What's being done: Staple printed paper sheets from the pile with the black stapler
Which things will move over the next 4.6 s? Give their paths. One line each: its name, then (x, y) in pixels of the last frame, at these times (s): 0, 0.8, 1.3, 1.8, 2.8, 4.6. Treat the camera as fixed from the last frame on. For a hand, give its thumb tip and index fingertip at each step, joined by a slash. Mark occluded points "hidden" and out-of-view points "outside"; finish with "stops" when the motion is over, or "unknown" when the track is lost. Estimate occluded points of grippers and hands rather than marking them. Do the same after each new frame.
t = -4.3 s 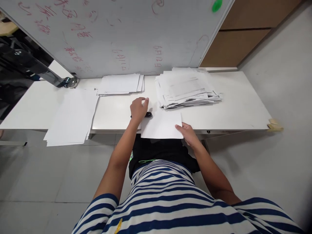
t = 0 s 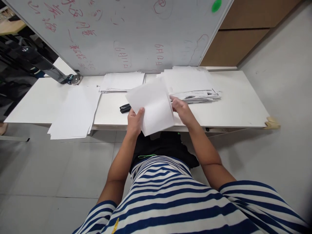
black stapler: (126, 108) (126, 108) (126, 108) (126, 108) (135, 108) hidden
set of white paper sheets: (152, 106) (161, 109) (162, 110) (157, 108) (157, 113) (152, 118)
left hand: (144, 107)/(141, 104) (145, 112)/(138, 106) (146, 111)/(142, 108) (144, 111)/(140, 108) (135, 111)/(133, 106) unknown

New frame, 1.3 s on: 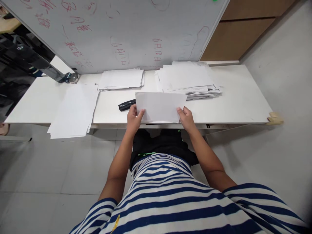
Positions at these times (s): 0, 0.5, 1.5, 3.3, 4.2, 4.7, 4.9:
black stapler: (127, 105) (127, 105) (133, 106) hidden (135, 106) stops
set of white paper sheets: (160, 107) (156, 106) (156, 111) (151, 116) (150, 115) (166, 108) (170, 104)
left hand: (144, 109)/(140, 106) (143, 109)/(139, 106) (134, 109)/(132, 105) unknown
right hand: (176, 107)/(173, 107) (173, 113)/(171, 110) (169, 116)/(170, 116) (164, 119)/(164, 117) (164, 120)/(164, 118) (185, 108)/(184, 109) (188, 108)/(187, 111)

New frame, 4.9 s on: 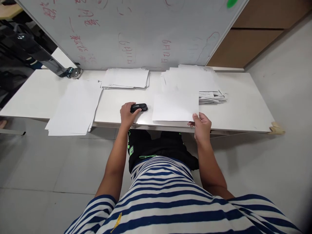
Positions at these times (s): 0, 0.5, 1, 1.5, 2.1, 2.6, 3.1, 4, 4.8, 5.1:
black stapler: (139, 107) (138, 108) (136, 108) (137, 107) (138, 106) (138, 106) (138, 107) (127, 110) stops
set of white paper sheets: (176, 107) (154, 92) (136, 78) stops
set of white paper sheets: hidden hidden (189, 84) (190, 81) (188, 77) (187, 78) (186, 78) (158, 110) (156, 109) (158, 108)
left hand: (140, 109)/(136, 104) (139, 109)/(135, 105) (140, 110)/(133, 105) (139, 109)/(133, 105) (139, 109)/(133, 105) (139, 109)/(133, 104) (139, 109)/(133, 104) (139, 107)/(137, 107) (150, 110)/(150, 104) (152, 110)/(153, 107)
right hand: (195, 113)/(193, 115) (172, 99)/(172, 101) unknown

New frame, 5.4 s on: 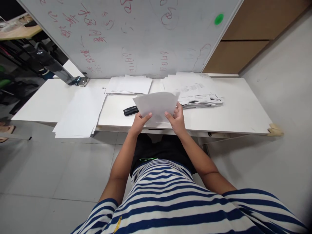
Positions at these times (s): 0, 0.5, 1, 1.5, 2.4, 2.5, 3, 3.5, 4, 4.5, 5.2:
black stapler: (131, 110) (131, 110) (131, 110) (140, 111) (142, 114) (142, 114) (145, 114) (146, 113) (144, 112) (140, 116) (140, 114)
set of white paper sheets: (157, 107) (158, 106) (164, 108) (163, 121) (162, 122) (161, 121) (161, 118) (162, 118) (162, 118) (170, 116) (163, 97)
left hand: (151, 113)/(151, 109) (154, 113)/(153, 112) (150, 111)/(140, 101) (140, 115)/(139, 110) (142, 117)/(142, 112) (143, 118)/(142, 112) (148, 102)/(146, 101) (152, 106)/(147, 100) (144, 100)/(142, 98) (144, 114)/(141, 111) (148, 117)/(141, 113)
right hand: (165, 112)/(173, 99) (167, 114)/(174, 104) (174, 120)/(172, 123) (175, 124)/(173, 124) (175, 123)/(173, 123) (174, 122)/(172, 122) (176, 117)/(175, 116) (176, 117)/(176, 116) (176, 117)/(176, 116) (188, 113)/(187, 112) (178, 100)/(179, 102)

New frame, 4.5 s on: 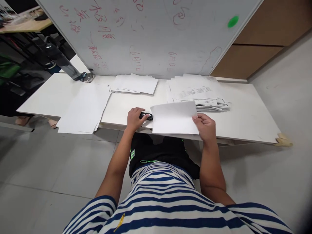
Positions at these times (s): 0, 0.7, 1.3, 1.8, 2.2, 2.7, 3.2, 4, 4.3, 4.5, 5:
set of white paper sheets: (175, 118) (169, 98) (144, 86) stops
set of white paper sheets: hidden hidden (194, 91) (194, 91) (190, 89) (189, 88) (188, 91) stops
right hand: (194, 117)/(193, 116) (184, 103)/(185, 105) (159, 92)/(163, 84) (180, 98)/(186, 91) (188, 97)/(187, 93) (191, 95)/(187, 95) (186, 98)/(183, 97) (186, 98)/(182, 97) (184, 98)/(182, 97) (183, 98)/(182, 98) (182, 99)/(179, 99)

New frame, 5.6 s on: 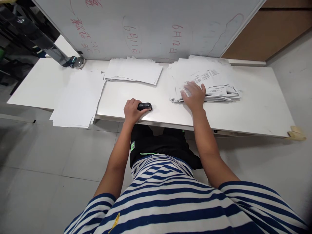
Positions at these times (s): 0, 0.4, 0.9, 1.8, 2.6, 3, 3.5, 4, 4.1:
black stapler: (144, 106) (144, 106) (144, 106) (143, 107) (137, 107) stops
set of white paper sheets: (194, 77) (193, 77) (193, 77) (190, 67) (182, 98) (175, 108) (170, 116) (179, 101) (186, 83)
single white paper sheet: hidden hidden hidden hidden hidden (193, 86) (214, 67) (213, 71) hidden
left hand: (149, 108)/(141, 105) (149, 108)/(141, 105) (149, 109)/(141, 105) (149, 109)/(142, 103) (162, 99)/(162, 101) (162, 100)/(162, 99) (158, 107)/(157, 107) (162, 104)/(163, 102) (164, 103)/(164, 97)
right hand: (183, 91)/(183, 87) (185, 89)/(182, 89) (184, 90)/(181, 90) (214, 59)/(205, 66) (209, 86)/(215, 78) (199, 99)/(205, 111) (228, 65)/(218, 78) (187, 107)/(188, 96) (188, 107)/(187, 99)

